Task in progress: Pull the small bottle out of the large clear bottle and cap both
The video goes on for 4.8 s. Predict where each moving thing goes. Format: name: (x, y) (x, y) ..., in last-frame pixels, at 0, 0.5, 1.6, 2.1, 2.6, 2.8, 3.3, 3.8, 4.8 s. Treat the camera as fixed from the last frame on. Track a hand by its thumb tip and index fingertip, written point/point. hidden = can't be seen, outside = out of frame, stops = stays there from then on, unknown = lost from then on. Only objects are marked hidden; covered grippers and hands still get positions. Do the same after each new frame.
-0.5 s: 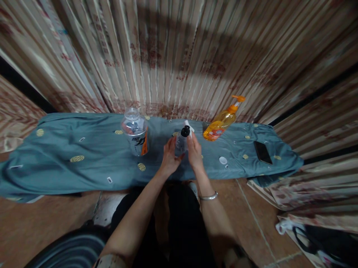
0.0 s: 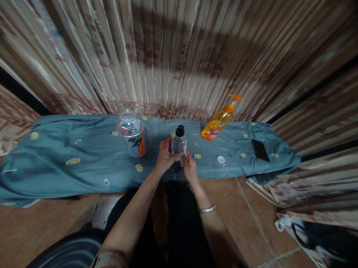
small bottle with pink label and black cap: (178, 146) (175, 140) (215, 143) (217, 141) stops
large clear bottle with orange and black label: (133, 136) (133, 136) (133, 136) (133, 136) (133, 136) (133, 136) (133, 136) (131, 131) (160, 138)
white bottle cap: (221, 159) (221, 159) (221, 159) (221, 159) (221, 159) (221, 159) (221, 159) hidden (161, 121)
left hand: (182, 154)/(173, 138) (182, 149)/(168, 138) (196, 169)/(199, 156) (201, 169)/(205, 155) (192, 159)/(193, 147) (186, 157)/(185, 144) (148, 154)/(130, 138) (146, 143)/(119, 131) (163, 152)/(153, 138)
right hand: (184, 155)/(182, 147) (176, 158)/(184, 142) (207, 151)/(211, 147) unknown

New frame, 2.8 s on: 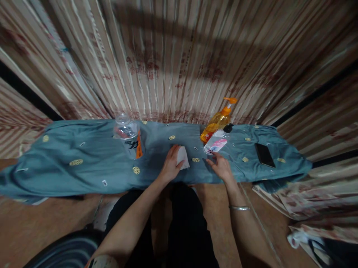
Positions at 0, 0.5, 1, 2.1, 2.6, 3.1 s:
large clear bottle with orange and black label: (129, 138) (129, 138) (130, 134) (157, 142) stops
white bottle cap: (220, 163) (220, 163) hidden (154, 125) (155, 129) (155, 130)
left hand: (182, 161)/(181, 147) (142, 156)/(125, 141) (144, 146)/(118, 134) (159, 155)/(150, 141) stops
right hand: (207, 159)/(209, 154) (191, 157)/(195, 151) (213, 163)/(218, 157) (151, 118)/(148, 119) (153, 135)/(150, 124) (151, 136)/(152, 126)

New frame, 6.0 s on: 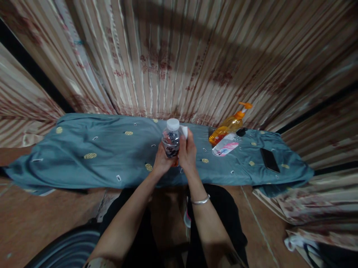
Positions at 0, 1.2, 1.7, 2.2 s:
right hand: (185, 133)/(183, 127) (185, 121)/(176, 134) (192, 145)/(176, 144) (189, 147)/(177, 147)

